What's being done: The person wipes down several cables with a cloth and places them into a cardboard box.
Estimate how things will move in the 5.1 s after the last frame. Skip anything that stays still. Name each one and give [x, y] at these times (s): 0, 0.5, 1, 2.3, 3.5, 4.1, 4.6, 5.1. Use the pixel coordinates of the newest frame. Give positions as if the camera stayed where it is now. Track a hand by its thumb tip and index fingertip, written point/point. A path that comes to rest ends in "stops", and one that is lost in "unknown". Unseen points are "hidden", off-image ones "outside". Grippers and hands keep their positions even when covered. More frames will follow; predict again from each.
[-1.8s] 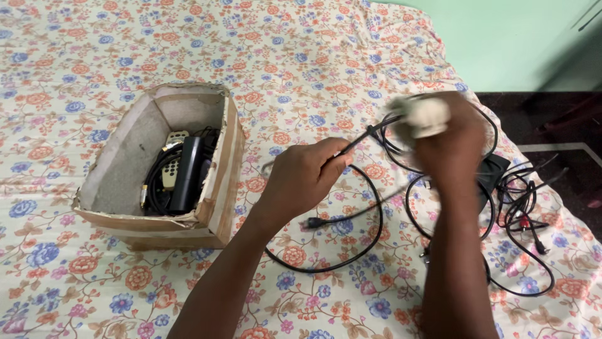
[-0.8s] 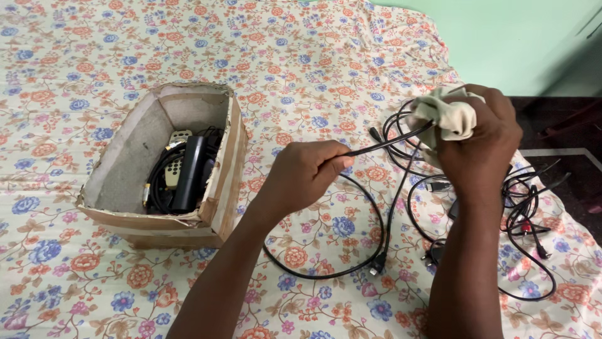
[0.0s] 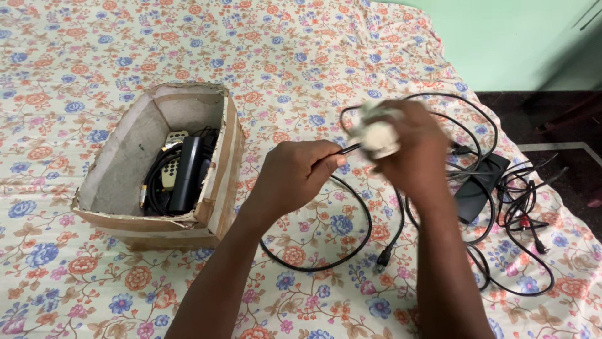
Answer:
off-white cloth: [375, 136] [355, 148] [401, 124] [401, 129] [392, 131] [420, 120] [400, 125] [413, 125]
black HDMI cable: [348, 151] [333, 150] [350, 148] [348, 138] [353, 138] [368, 132] [367, 137] [368, 131]
left hand: [340, 158]/[335, 162] [337, 156]/[331, 157] [339, 159]/[332, 160] [338, 148]/[329, 154] [338, 152]/[340, 145] [339, 158]/[337, 158] [343, 161]/[342, 155] [338, 154]/[339, 152]
right hand: [363, 147]/[370, 123] [359, 159]/[355, 134] [382, 129]/[397, 107] [386, 140]/[397, 118] [383, 136]/[391, 116] [400, 118]/[415, 102] [382, 130]/[393, 108] [392, 128]/[406, 106]

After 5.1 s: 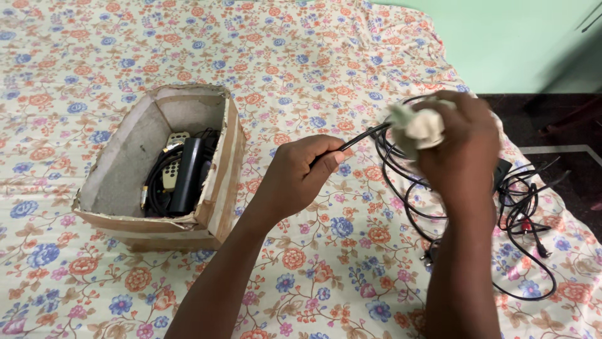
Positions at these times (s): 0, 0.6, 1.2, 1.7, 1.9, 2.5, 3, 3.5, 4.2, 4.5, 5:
off-white cloth: [417, 127] [333, 150] [336, 180] [388, 122] [329, 150] [332, 256] stops
black HDMI cable: [372, 133] [379, 76] [365, 79] [364, 73] [381, 100] [367, 74] [319, 103] [371, 135] [324, 126] [340, 151] [402, 138]
left hand: [341, 156]/[342, 154] [307, 130]/[324, 117] [298, 124]/[313, 121] [310, 131]/[324, 130] [334, 151]/[329, 141] [249, 102]/[271, 106] [292, 121]/[311, 108] [343, 146]/[337, 132] [278, 115]/[311, 123] [276, 138]/[290, 145] [342, 173]/[352, 163]
right hand: [396, 130]/[410, 109] [331, 161]/[346, 116] [346, 204]/[327, 155] [363, 148]/[374, 102] [345, 180]/[335, 132] [402, 139]/[427, 108] [349, 141]/[332, 134] [369, 147]/[365, 142] [326, 179]/[332, 167] [387, 160]/[400, 143] [382, 128]/[394, 107]

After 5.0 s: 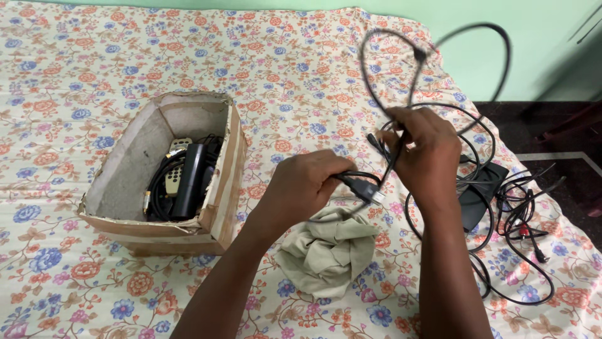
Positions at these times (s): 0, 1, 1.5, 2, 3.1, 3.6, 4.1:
black HDMI cable: [400, 141] [292, 196] [214, 196] [168, 210] [168, 167] [312, 168] [331, 190]
left hand: [342, 176]/[351, 166] [336, 151]/[356, 128] [212, 123]/[251, 129] [102, 141]/[139, 132] [24, 138]/outside [310, 137]/[301, 140] [353, 188]/[344, 166]
right hand: [380, 132]/[391, 112] [361, 155]/[354, 153] [294, 237]/[282, 224] [308, 216]/[299, 211] [299, 210]/[279, 197] [420, 134]/[418, 92] [355, 182]/[346, 131]

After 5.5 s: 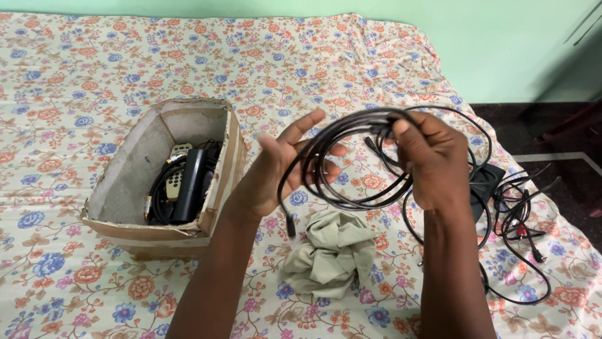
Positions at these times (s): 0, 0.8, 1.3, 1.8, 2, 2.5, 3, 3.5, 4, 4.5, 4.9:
off-white cloth: [329, 254] [329, 254] [329, 254] [329, 254] [316, 261] [412, 157] [405, 149] [389, 174] [386, 183] [417, 152] [399, 162]
black HDMI cable: [353, 158] [341, 178] [296, 130] [261, 109] [272, 120] [304, 134] [330, 159] [332, 176] [333, 194] [356, 171] [318, 138]
left hand: [276, 142]/[322, 114] [346, 176]/[339, 161] [280, 126]/[287, 126] [266, 118]/[263, 119] [268, 119]/[265, 120] [301, 137]/[306, 139] [330, 171]/[329, 170] [325, 173]/[332, 165] [341, 188]/[346, 179] [345, 167]/[342, 137] [262, 130]/[266, 99]
right hand: [400, 123]/[392, 123] [353, 160]/[355, 130] [358, 193]/[366, 127] [318, 269]/[294, 218] [328, 279]/[296, 222] [418, 142]/[431, 126] [396, 155]/[406, 132] [363, 192]/[362, 158] [360, 214]/[354, 163] [383, 165]/[391, 134] [383, 170]/[387, 142]

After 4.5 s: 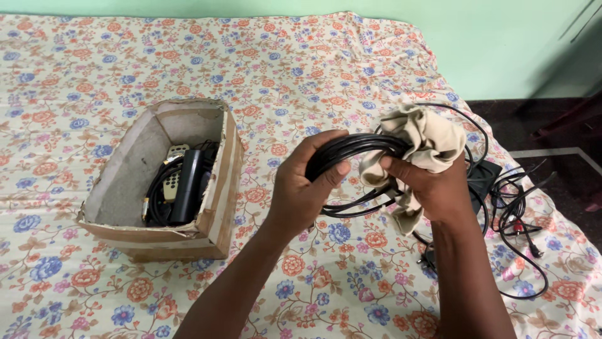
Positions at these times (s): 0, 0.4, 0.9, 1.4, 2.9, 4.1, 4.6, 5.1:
off-white cloth: [419, 151] [399, 160] [331, 196] [342, 184] [341, 176] [396, 151] [359, 152] [341, 172]
black HDMI cable: [356, 169] [317, 137] [271, 118] [305, 126] [301, 166] [353, 175] [302, 162] [273, 150]
left hand: [345, 165]/[342, 136] [261, 129]/[264, 98] [214, 119]/[215, 92] [257, 125]/[262, 103] [366, 200]/[361, 196] [362, 198]/[354, 193] [297, 136]/[311, 141] [289, 130]/[296, 131]
right hand: [382, 163]/[391, 131] [383, 167]/[386, 139] [317, 203]/[317, 183] [320, 193]/[324, 166] [341, 202]/[345, 173] [388, 142]/[398, 127] [343, 161]/[360, 133] [339, 191]/[343, 166]

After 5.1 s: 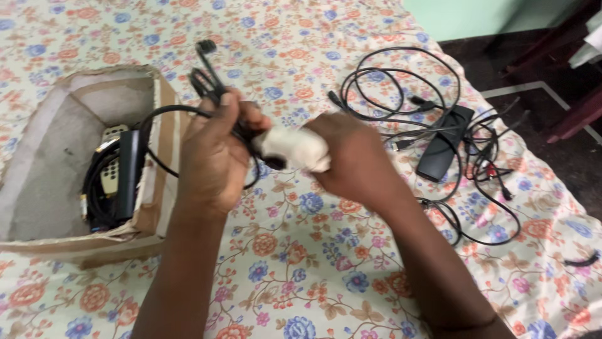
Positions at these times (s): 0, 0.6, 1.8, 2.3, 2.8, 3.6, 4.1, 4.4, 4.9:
off-white cloth: [294, 150] [307, 176] [289, 189] [284, 189] [284, 188] [282, 185] [283, 182] stops
black HDMI cable: [216, 127] [210, 97] [118, 168] stops
black power cord with plug: [437, 202] [437, 202] [437, 202] [437, 202] [445, 204] [333, 82] [407, 99] [397, 131] [397, 131]
black HDMI cable: [397, 92] [397, 92] [397, 92] [397, 92] [397, 92] [418, 105] [444, 105] stops
thin black cable with red connector: [487, 162] [487, 162] [487, 162] [487, 162] [487, 162] [487, 162] [487, 162] [487, 162] [526, 185]
left hand: [228, 101]/[239, 101] [224, 121]/[216, 98] [71, 105]/[50, 95] [379, 190]/[375, 180] [426, 233]/[414, 205] [297, 83]/[282, 80] [379, 91]/[367, 72] [483, 183]/[510, 154] [515, 157]/[522, 153]
right hand: [301, 167]/[302, 138] [311, 191]/[312, 162] [292, 204]/[299, 186] [294, 197]/[294, 181] [298, 196]/[298, 191] [285, 199]/[289, 187] [287, 195]/[291, 187] [293, 191]/[292, 188] [296, 194]/[295, 188]

